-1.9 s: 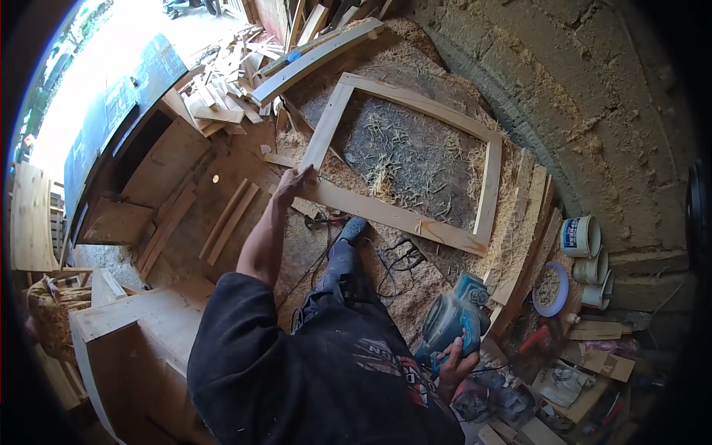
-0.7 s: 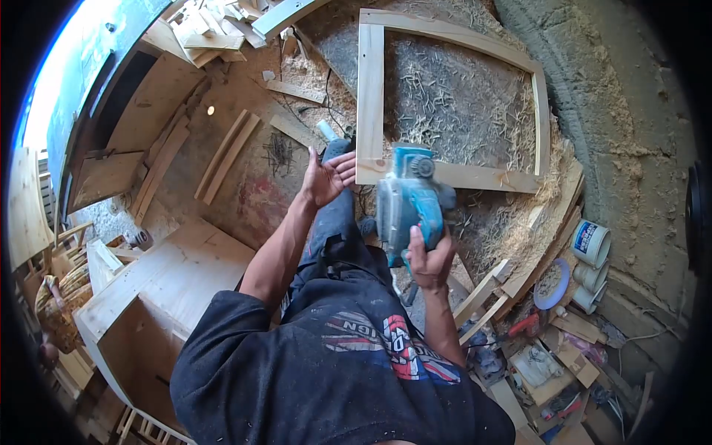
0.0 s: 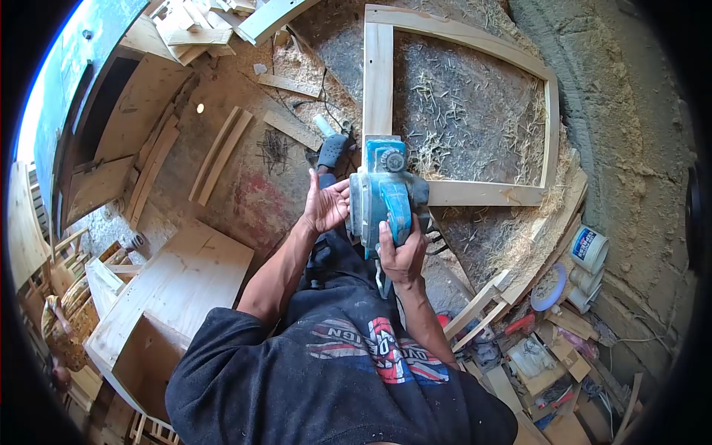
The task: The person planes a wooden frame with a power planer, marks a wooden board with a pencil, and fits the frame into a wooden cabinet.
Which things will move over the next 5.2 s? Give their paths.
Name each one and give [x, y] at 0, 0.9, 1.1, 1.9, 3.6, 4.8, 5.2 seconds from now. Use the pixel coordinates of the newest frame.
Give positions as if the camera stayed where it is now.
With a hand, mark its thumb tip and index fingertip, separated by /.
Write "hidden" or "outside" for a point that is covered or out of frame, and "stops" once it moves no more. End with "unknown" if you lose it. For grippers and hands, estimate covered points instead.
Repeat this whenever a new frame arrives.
rectangular wooden frame: [456, 113] [457, 105] [458, 105] [456, 105] [384, 374] [252, 242] [261, 240]
blue power planer: [386, 198] [380, 77] [381, 52] [383, 63] [473, 337] [319, 290] [315, 293]
left hand: [309, 168]/[362, 177] [359, 196]/[367, 175] [360, 196]/[367, 176] [314, 164]/[363, 172] unknown
right hand: [382, 224]/[391, 220] [379, 76]/[390, 79] [377, 46]/[389, 52] [378, 51]/[383, 67] [466, 356]/[480, 343] [335, 314]/[338, 302] [328, 316]/[332, 308]

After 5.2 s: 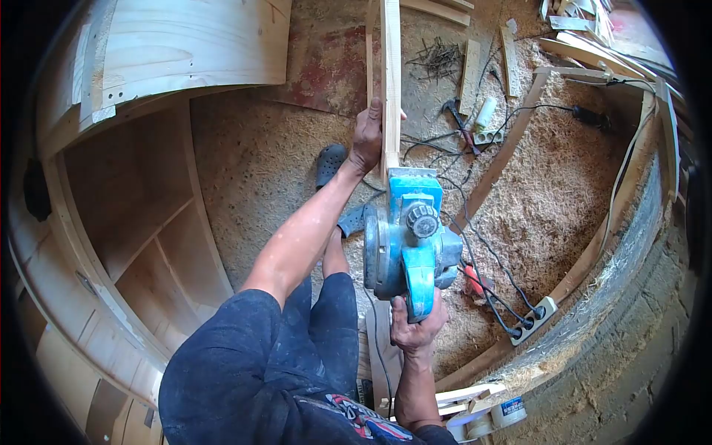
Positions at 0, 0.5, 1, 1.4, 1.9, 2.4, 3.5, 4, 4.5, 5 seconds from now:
rectangular wooden frame: [387, 83] [392, 59] [386, 102] [387, 81] [390, 73] [390, 33] [382, 76] [376, 55] [640, 320] hidden
blue power planer: [412, 243] [418, 173] [410, 68] [427, 201] [419, 211] [419, 101] outside [625, 352] [580, 347] [592, 370]
left hand: [373, 98]/[402, 115] [377, 99]/[396, 121] [368, 95]/[396, 115] [374, 103]/[392, 120] [375, 102]/[393, 119] [379, 112]/[396, 125] [361, 105]/[375, 111] [358, 9]/[369, 31] unknown
right hand: [392, 298]/[411, 291] [404, 229]/[427, 218] [408, 89]/[429, 91] [403, 264]/[433, 245] [400, 265]/[422, 254] [404, 148]/[432, 135] outside [635, 361]/[623, 357] [589, 350]/[579, 349] [607, 361]/[604, 369]

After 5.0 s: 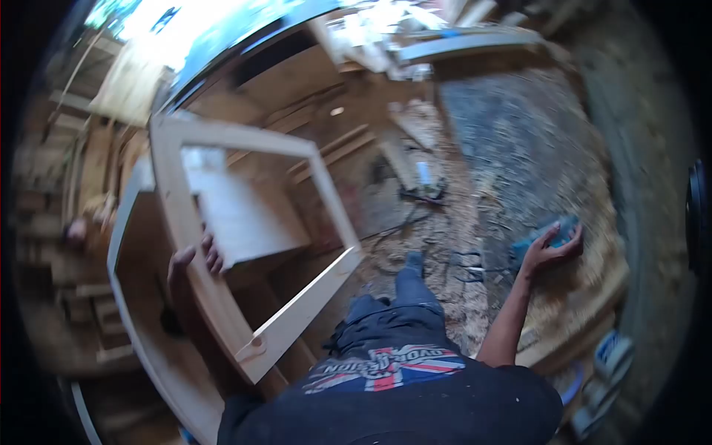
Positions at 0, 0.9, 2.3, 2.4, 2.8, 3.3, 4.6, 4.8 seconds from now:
rectangular wooden frame: [256, 228] [219, 361] [277, 396] stops
left hand: [188, 251]/[205, 228] [269, 412]/[270, 410] [291, 421]/[298, 426] [289, 419]/[298, 424] [289, 415]/[296, 419] [288, 415]/[295, 419] [287, 434]/[283, 434] [287, 434]/[283, 434]
right hand: [550, 220]/[569, 226] [209, 326]/[203, 312] [263, 372]/[247, 369] [263, 371]/[248, 368] stops

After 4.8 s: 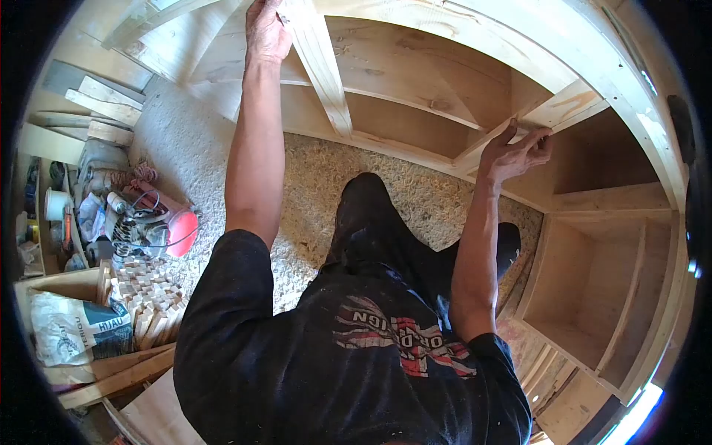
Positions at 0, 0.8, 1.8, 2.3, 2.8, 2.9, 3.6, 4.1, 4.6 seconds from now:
rectangular wooden frame: [432, 80] [440, 78] [641, 355] hidden hidden hidden hidden hidden hidden
left hand: outside [241, 21]/[255, 11] outside unknown
right hand: [512, 121]/[553, 130] [508, 136]/[532, 140] unknown

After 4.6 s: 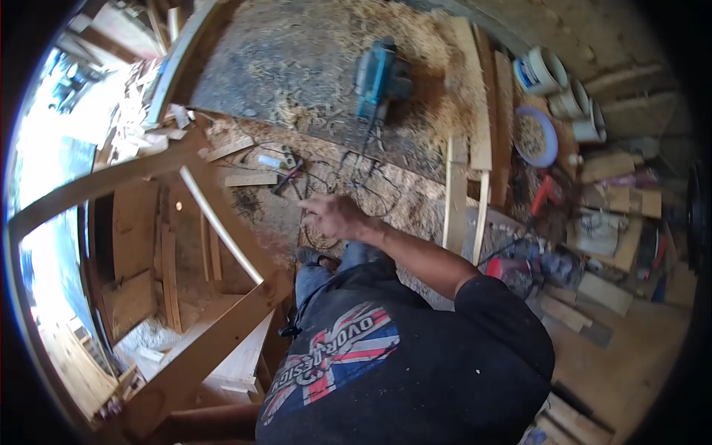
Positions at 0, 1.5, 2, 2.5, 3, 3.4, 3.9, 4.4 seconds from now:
rectangular wooden frame: [145, 284] [144, 316] [135, 335] [155, 334] [191, 304] [191, 304] [169, 318] [150, 337]
black pencil: hidden [145, 351] [153, 362] [181, 331] [299, 294] [298, 294] [209, 326] [162, 351]
left hand: [115, 396]/[105, 399] [145, 377]/[133, 338] [148, 392]/[134, 346] [147, 384]/[134, 352] [158, 371]/[152, 355] [159, 372]/[152, 356] [152, 374]/[146, 352] [154, 386]/[145, 356]
right hand: [311, 217]/[307, 203] [140, 361]/[139, 359] [148, 374]/[146, 370] [173, 338]/[170, 333] [283, 311]/[288, 311] [283, 315]/[290, 314] [201, 341]/[201, 340] [159, 367]/[160, 366]

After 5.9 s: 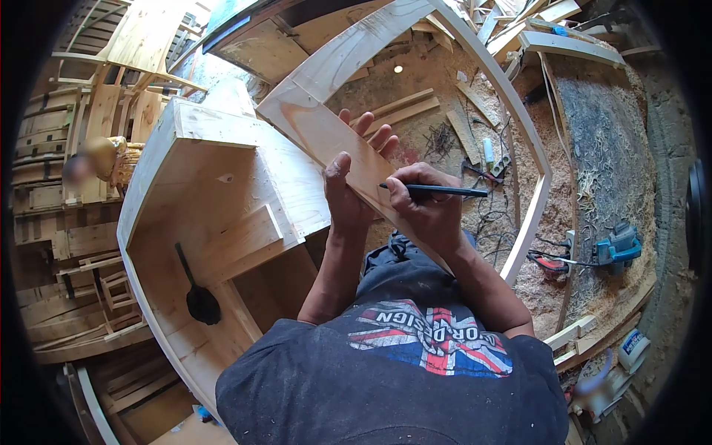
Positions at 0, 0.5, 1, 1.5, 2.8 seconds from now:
rectangular wooden frame: [412, 128] [410, 130] [415, 178] [400, 259] [262, 379]
black pencil: [434, 189] [442, 189] [514, 244] [559, 285] [293, 369]
left hand: [343, 154]/[345, 113] [339, 154]/[345, 115] [398, 127]/[386, 117] [335, 297]/[331, 289] [293, 407]/[292, 417]
right hand: [391, 180]/[394, 182] [401, 176]/[403, 177] [438, 241]/[453, 216] [524, 294]/[520, 271] [289, 374]/[290, 372]

